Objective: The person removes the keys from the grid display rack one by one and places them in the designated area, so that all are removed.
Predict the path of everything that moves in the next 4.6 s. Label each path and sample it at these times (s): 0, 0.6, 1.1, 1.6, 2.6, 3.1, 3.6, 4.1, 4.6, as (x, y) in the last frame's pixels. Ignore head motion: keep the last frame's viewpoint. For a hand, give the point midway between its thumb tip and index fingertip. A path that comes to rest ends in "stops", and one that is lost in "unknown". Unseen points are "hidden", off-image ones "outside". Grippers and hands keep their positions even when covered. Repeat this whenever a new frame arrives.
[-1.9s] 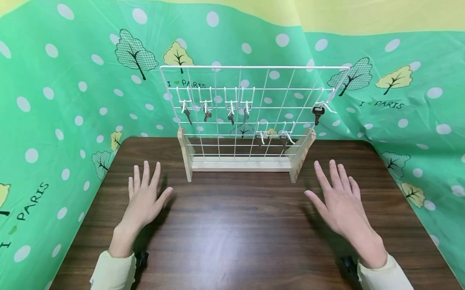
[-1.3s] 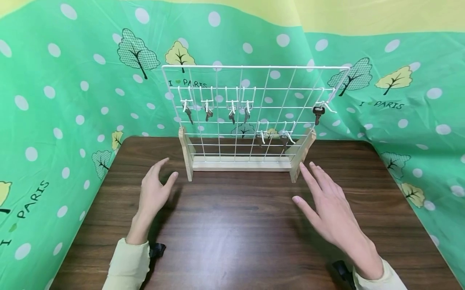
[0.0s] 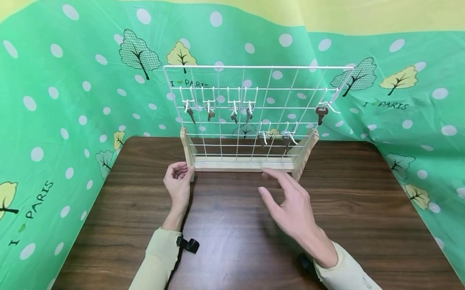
right hand: (269, 180) (242, 165) (226, 152) (214, 141) (202, 121) (199, 118) (196, 114) stops

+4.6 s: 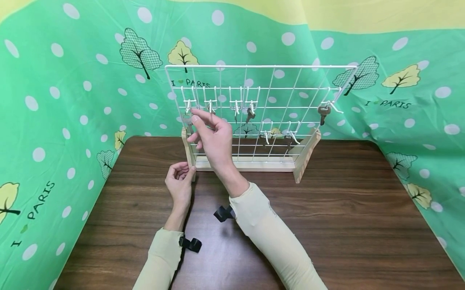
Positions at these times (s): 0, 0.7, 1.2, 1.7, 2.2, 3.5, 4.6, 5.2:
silver key: (187, 120) (186, 123) (186, 126) (190, 132) (198, 141) (210, 165) (210, 187) (209, 192)
right hand: (198, 113) (196, 115) (195, 119) (200, 126) (207, 135) (219, 159) (220, 183) (218, 187)

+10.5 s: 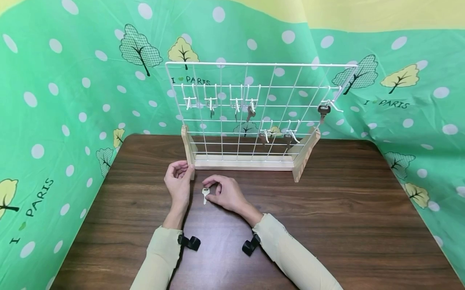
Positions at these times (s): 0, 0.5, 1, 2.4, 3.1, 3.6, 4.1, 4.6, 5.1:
right hand: (211, 191) (211, 190) (212, 186) (219, 155) (223, 137) (222, 125) (220, 118) (217, 114) (217, 113)

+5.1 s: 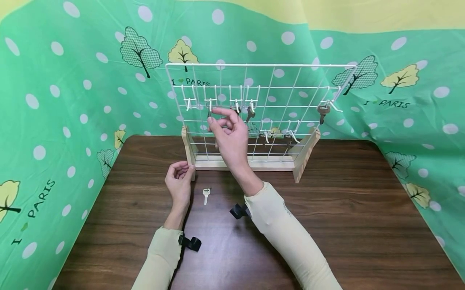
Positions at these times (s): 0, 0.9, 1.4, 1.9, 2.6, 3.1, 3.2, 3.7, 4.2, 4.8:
silver key: (211, 114) (208, 117) (209, 121) (209, 124) (208, 126) (209, 125) (209, 125) (209, 130) (214, 138) (221, 154)
right hand: (216, 114) (217, 114) (218, 118) (218, 119) (216, 116) (217, 117) (217, 116) (217, 122) (221, 132) (229, 148)

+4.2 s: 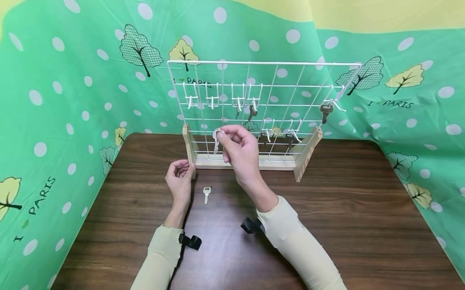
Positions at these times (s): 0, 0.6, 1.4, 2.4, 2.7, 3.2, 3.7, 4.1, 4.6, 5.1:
silver key: (217, 140) (224, 155) (225, 167) (221, 178) (219, 183) (218, 189) (217, 192) stops
right hand: (224, 134) (231, 149) (235, 161) (229, 173) (227, 178) (227, 183) (226, 188) stops

